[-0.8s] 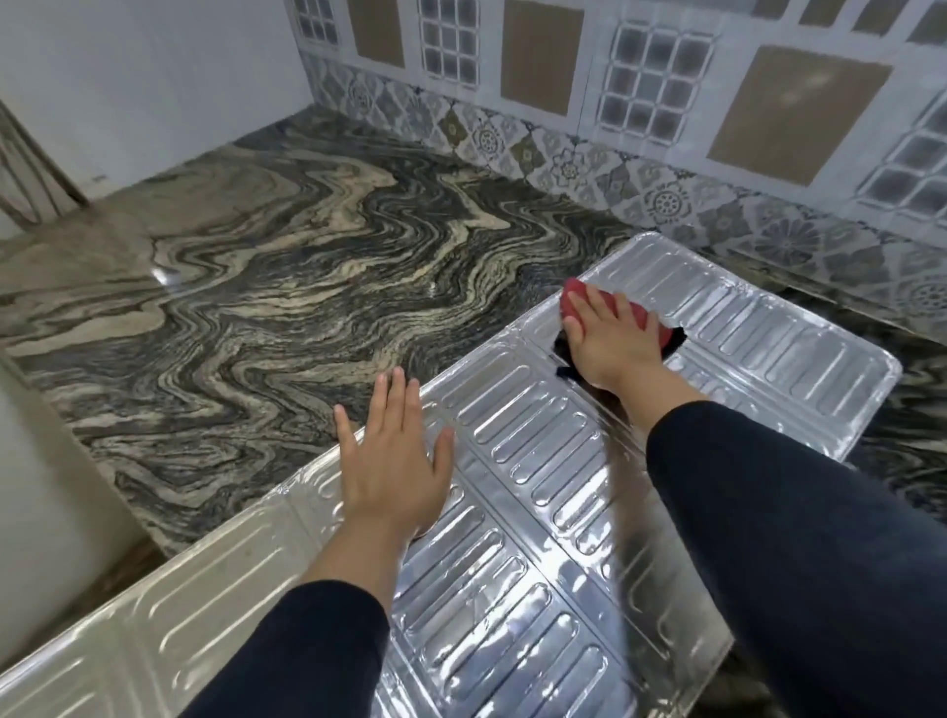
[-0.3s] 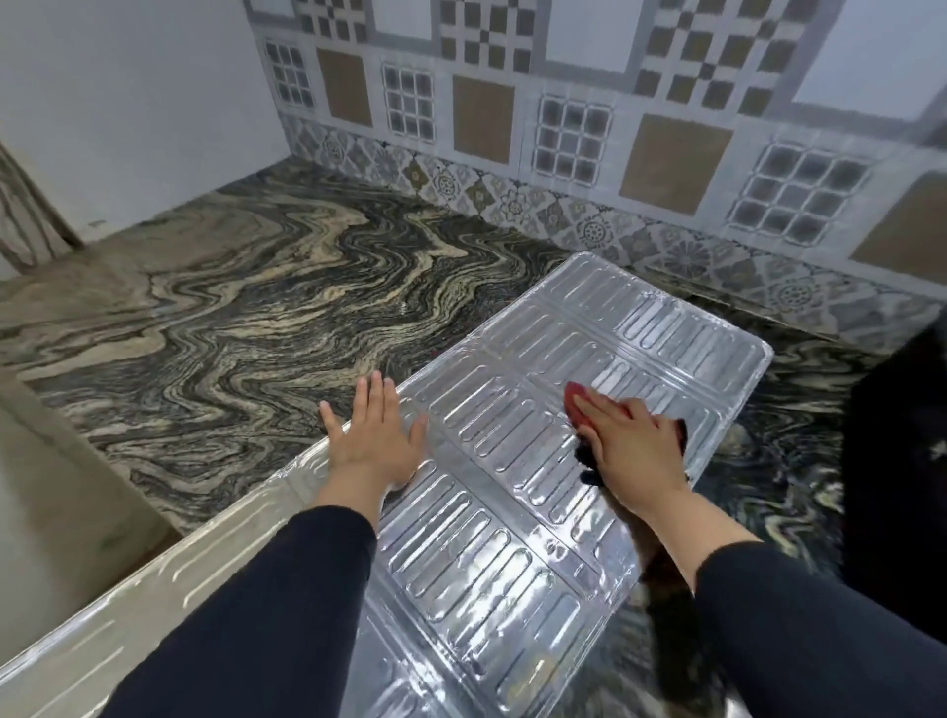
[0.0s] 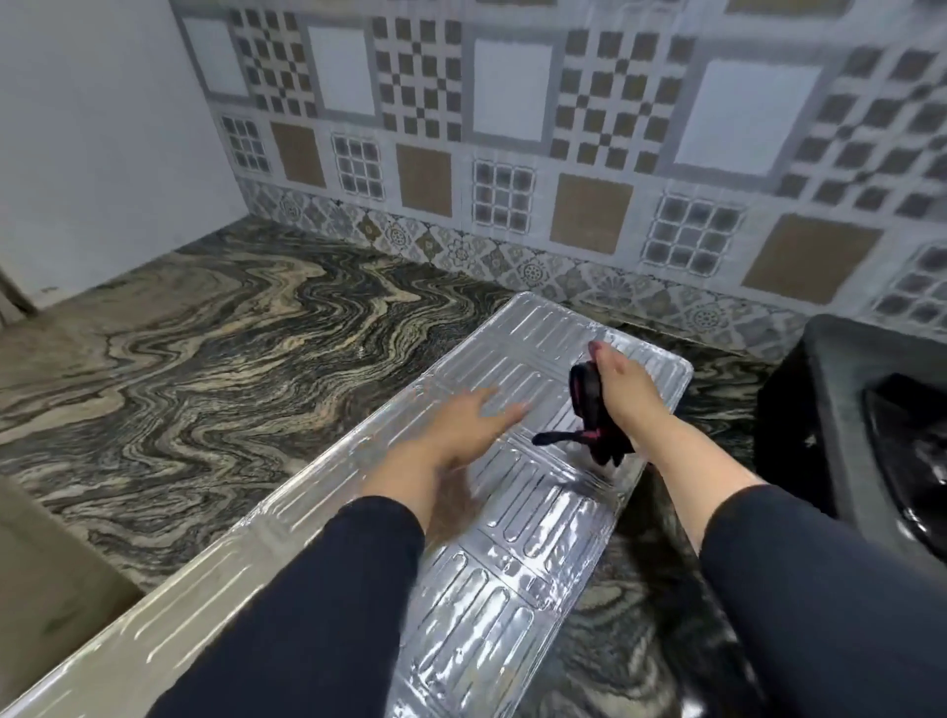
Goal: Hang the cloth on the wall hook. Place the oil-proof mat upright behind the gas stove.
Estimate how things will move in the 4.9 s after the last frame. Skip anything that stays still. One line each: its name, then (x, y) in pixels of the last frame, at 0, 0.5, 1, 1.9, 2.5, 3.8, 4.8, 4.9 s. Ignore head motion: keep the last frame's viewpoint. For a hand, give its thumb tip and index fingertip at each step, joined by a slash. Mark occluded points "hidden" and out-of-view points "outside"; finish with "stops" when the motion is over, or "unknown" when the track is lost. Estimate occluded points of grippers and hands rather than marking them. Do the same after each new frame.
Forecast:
red cloth with black trim: (592, 410) (692, 175) outside outside stops
aluminum foil oil-proof mat: (414, 570) (414, 570) (414, 570) (414, 570) (398, 575) (349, 544) (484, 70) (610, 31)
left hand: (530, 409)/(496, 381) (683, 114)/(685, 99) outside (565, 218)/(581, 217) (318, 488)/(306, 466) (262, 387)/(263, 380) outside outside
right hand: (597, 348)/(586, 345) (738, 121)/(749, 61) outside (617, 217)/(595, 204) (374, 436)/(370, 438) (345, 358)/(341, 354) outside outside

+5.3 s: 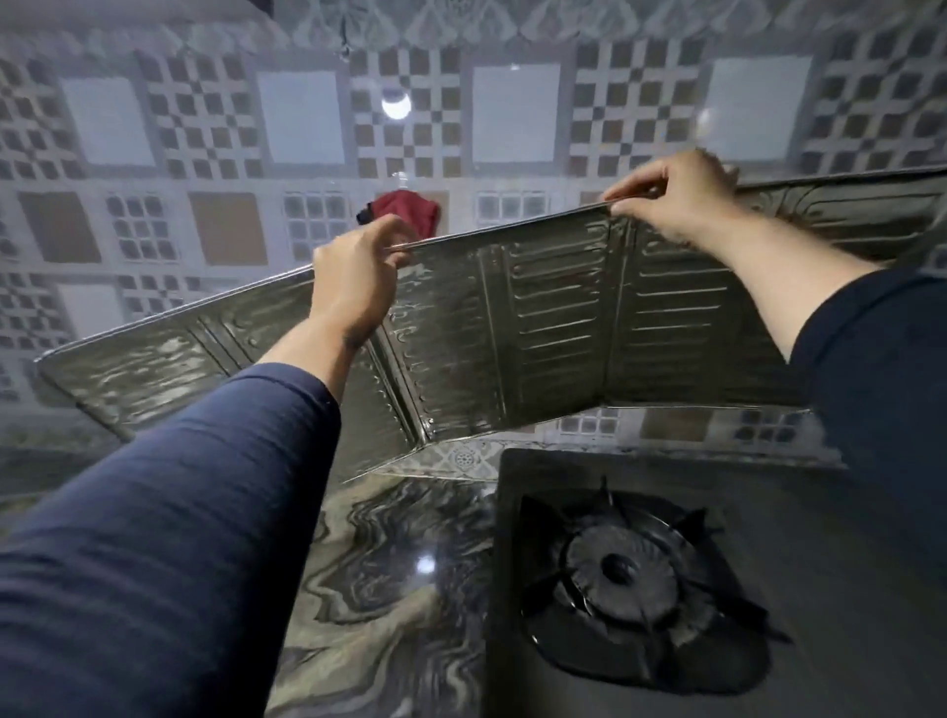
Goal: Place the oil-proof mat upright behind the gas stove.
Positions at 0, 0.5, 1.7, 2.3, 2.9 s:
aluminum foil oil-proof mat: (473, 333) (578, 356) (596, 394) (583, 389) (586, 391)
left hand: (405, 249)/(415, 235) (526, 288)/(533, 280) (465, 342)/(476, 336) (482, 336)/(492, 329) (497, 354)/(494, 345)
right hand: (602, 208)/(593, 192) (683, 267)/(675, 252) (583, 335)/(571, 332) (565, 322)/(551, 321) (576, 326)/(560, 327)

